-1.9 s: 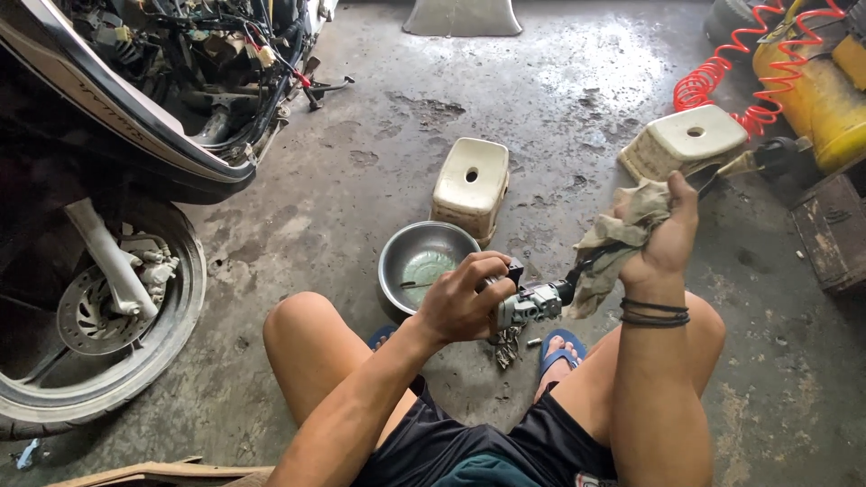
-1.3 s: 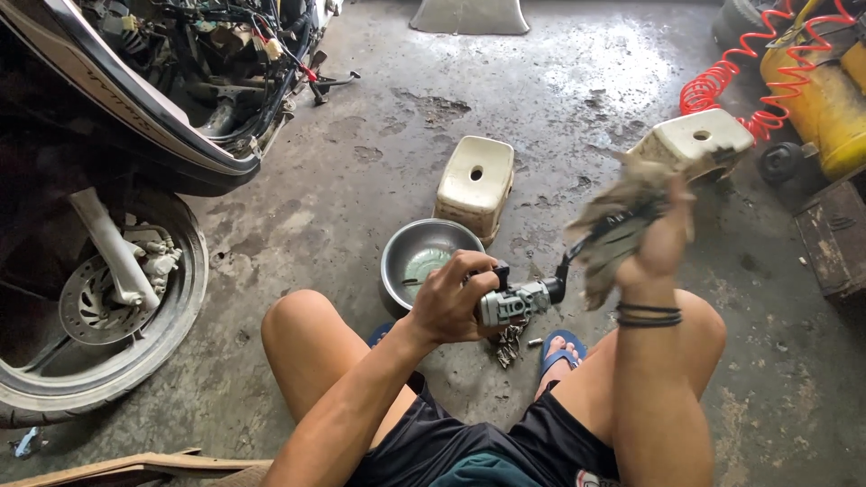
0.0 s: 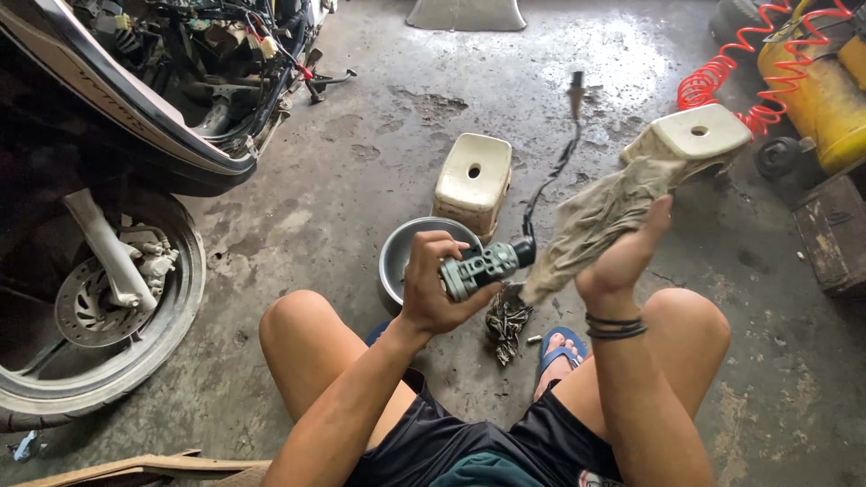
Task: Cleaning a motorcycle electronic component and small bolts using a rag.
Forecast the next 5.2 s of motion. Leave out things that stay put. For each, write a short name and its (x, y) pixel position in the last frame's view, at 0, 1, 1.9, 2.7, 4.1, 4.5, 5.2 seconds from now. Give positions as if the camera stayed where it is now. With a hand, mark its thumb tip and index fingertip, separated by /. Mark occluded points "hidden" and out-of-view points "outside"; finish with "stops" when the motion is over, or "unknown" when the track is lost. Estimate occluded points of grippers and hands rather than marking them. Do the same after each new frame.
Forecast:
ignition switch assembly with cable: (480, 268) (445, 254) (392, 224) (441, 243) (439, 239) (439, 240) (459, 236)
dirty beige rag: (602, 219) (617, 209) (602, 201) (492, 282) (497, 261) (507, 255) (513, 249)
left hand: (496, 287)/(457, 261) (447, 262)/(439, 244) (360, 216)/(390, 220) (416, 225)/(432, 228) (414, 228)/(421, 229) (411, 228)/(423, 230) (423, 225)/(454, 222)
right hand: (683, 195)/(644, 165) (589, 196)/(585, 220) (628, 156)/(604, 171) (525, 251)/(502, 255) (457, 271)/(454, 250) (464, 266)/(463, 257) (472, 249)/(464, 248)

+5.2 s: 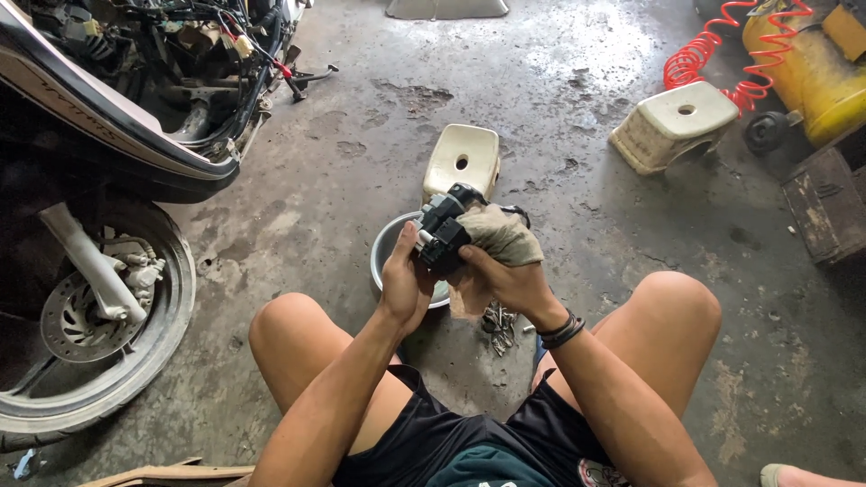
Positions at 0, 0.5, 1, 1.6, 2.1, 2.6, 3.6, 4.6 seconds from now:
ignition switch assembly with cable: (444, 230) (444, 228) (429, 212) (433, 215) (449, 235) (458, 232) (473, 240) (472, 240)
dirty beige rag: (498, 241) (498, 240) (536, 212) (509, 234) (502, 245) (513, 241) (525, 236) (521, 229)
left hand: (408, 221)/(439, 216) (408, 224)/(433, 220) (412, 220)/(413, 219) (410, 221)/(421, 226) (403, 216)/(447, 235) (420, 222)/(456, 245) (483, 270)/(456, 217) (481, 269)/(455, 218)
right hand: (457, 244)/(449, 242) (456, 249)/(452, 244) (491, 214)/(491, 202) (483, 235)/(471, 220) (445, 272)/(460, 215) (452, 257)/(460, 226) (495, 226)/(477, 220) (476, 239)/(470, 200)

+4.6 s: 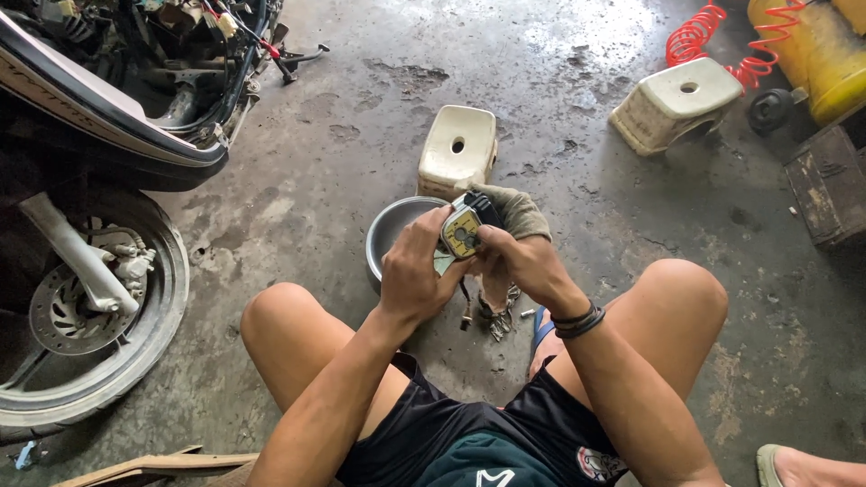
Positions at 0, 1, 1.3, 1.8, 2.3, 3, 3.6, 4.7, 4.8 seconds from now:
ignition switch assembly with cable: (465, 229) (467, 232) (472, 234) (475, 238) (467, 235) (469, 236) (461, 233) (435, 236) (439, 238)
dirty beige rag: (516, 216) (514, 221) (515, 221) (520, 221) (516, 221) (518, 220) (517, 219) (509, 240) (503, 239)
left hand: (475, 258)/(447, 206) (475, 259)/(447, 209) (481, 262)/(453, 214) (483, 266)/(458, 218) (475, 265)/(450, 215) (478, 265)/(453, 215) (471, 261)/(446, 207) (457, 240)/(428, 195) (461, 249)/(430, 200)
right hand: (469, 228)/(463, 187) (467, 243)/(463, 186) (468, 236)/(460, 187) (468, 244)/(460, 183) (465, 244)/(455, 185) (477, 249)/(460, 184) (474, 243)/(453, 187) (448, 267)/(445, 243) (448, 261)/(453, 247)

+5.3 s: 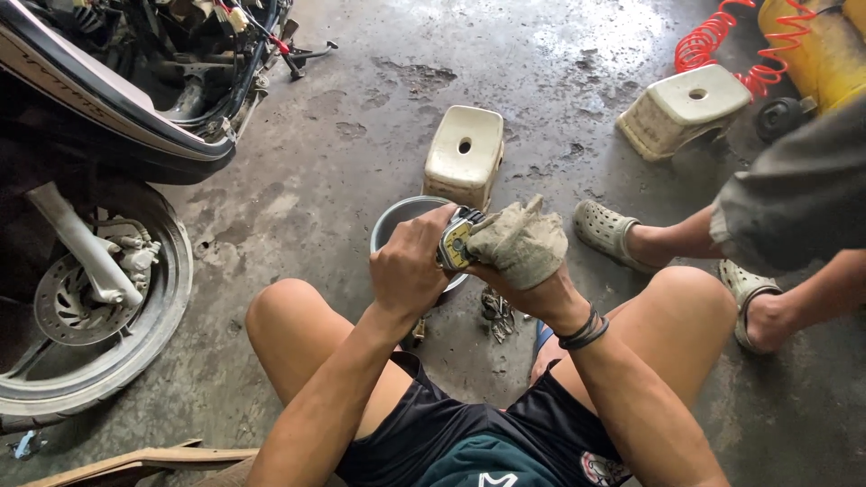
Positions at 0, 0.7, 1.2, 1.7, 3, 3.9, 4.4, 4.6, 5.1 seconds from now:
ignition switch assembly with cable: (457, 241) (460, 229) (472, 235) (471, 239) (476, 254) (481, 257) (478, 257) (475, 259) (476, 266)
dirty beige rag: (521, 242) (521, 228) (519, 230) (523, 229) (524, 241) (526, 241) (526, 246) (526, 249) (530, 258)
left hand: (475, 256)/(448, 210) (464, 244)/(444, 202) (476, 247)/(454, 214) (465, 249)/(456, 223) (475, 256)/(464, 224) (474, 262)/(468, 225) (473, 258)/(467, 224) (475, 258)/(466, 224) (481, 260)/(474, 230)
right hand: (458, 261)/(488, 253) (467, 249)/(479, 221) (455, 255)/(470, 206) (463, 267)/(475, 203) (480, 305)/(476, 221) (456, 291)/(482, 222) (456, 286)/(485, 229) (452, 283)/(476, 236) (443, 295)/(461, 254)

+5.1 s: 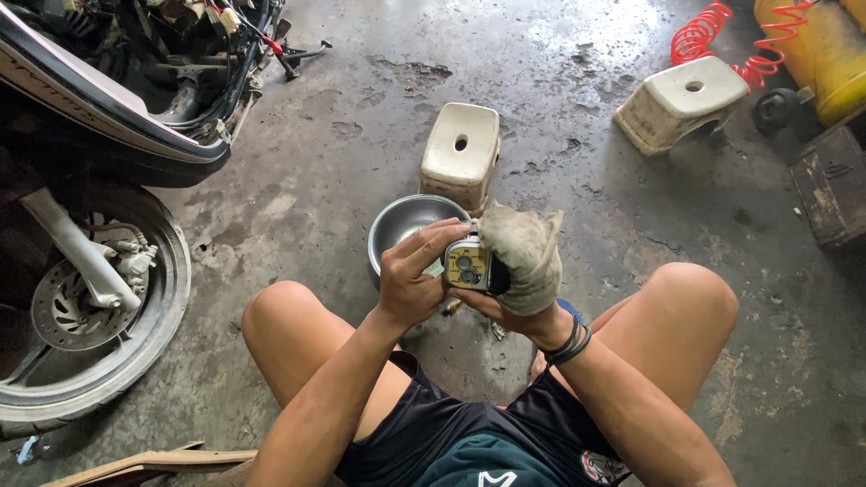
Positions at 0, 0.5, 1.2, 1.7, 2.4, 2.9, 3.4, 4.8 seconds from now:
ignition switch assembly with cable: (471, 265) (467, 273) (464, 276) (470, 278) (472, 274) (473, 274) (509, 255) (486, 260)
dirty beige rag: (525, 256) (526, 265) (527, 266) (526, 264) (524, 254) (526, 255) (563, 242) (539, 245)
left hand: (475, 260)/(467, 230) (467, 267)/(467, 243) (451, 275)/(467, 264) (455, 269)/(467, 256) (470, 277)/(458, 241) (476, 280)/(461, 240) (476, 272)/(455, 223) (482, 286)/(474, 219)
right hand: (439, 295)/(456, 253) (452, 307)/(475, 239) (450, 306)/(473, 245) (447, 303)/(467, 250) (460, 306)/(481, 252) (459, 310)/(481, 255) (482, 292)/(518, 225) (455, 291)/(487, 228)

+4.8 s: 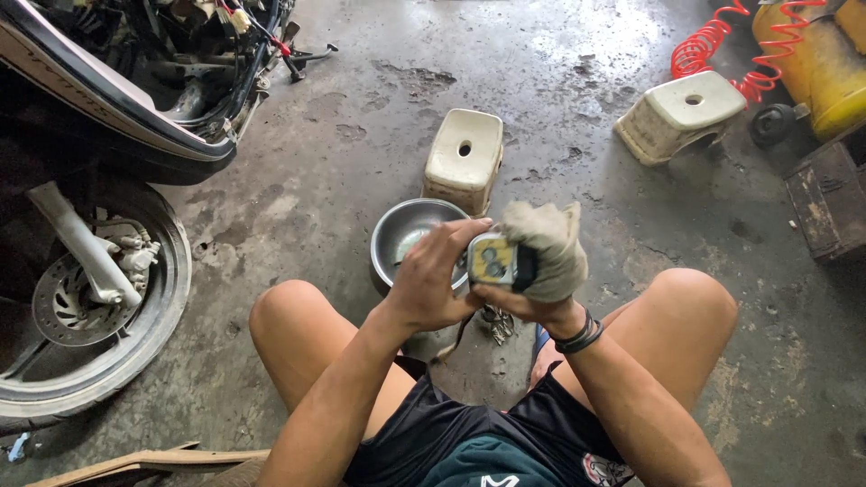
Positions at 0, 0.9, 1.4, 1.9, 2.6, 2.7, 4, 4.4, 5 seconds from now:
ignition switch assembly with cable: (497, 261) (477, 258) (480, 258) (475, 258) (460, 254) (462, 259) (461, 265) (464, 260) (453, 255)
dirty beige rag: (549, 248) (513, 231) (512, 230) (507, 228) (532, 249) (534, 247) (527, 249) (530, 251) (525, 245)
left hand: (493, 286)/(486, 220) (480, 259)/(471, 226) (483, 258)/(489, 231) (484, 260)/(484, 233) (480, 252)/(464, 214) (475, 256)/(467, 219) (494, 276)/(480, 222) (495, 278)/(479, 218) (483, 273)/(468, 216)
right hand: (465, 291)/(499, 230) (493, 260)/(471, 207) (482, 264)/(469, 201) (490, 269)/(476, 225) (487, 281)/(489, 269) (492, 278)/(497, 264) (473, 270)/(494, 263) (474, 281)/(486, 263) (467, 272)/(495, 251)

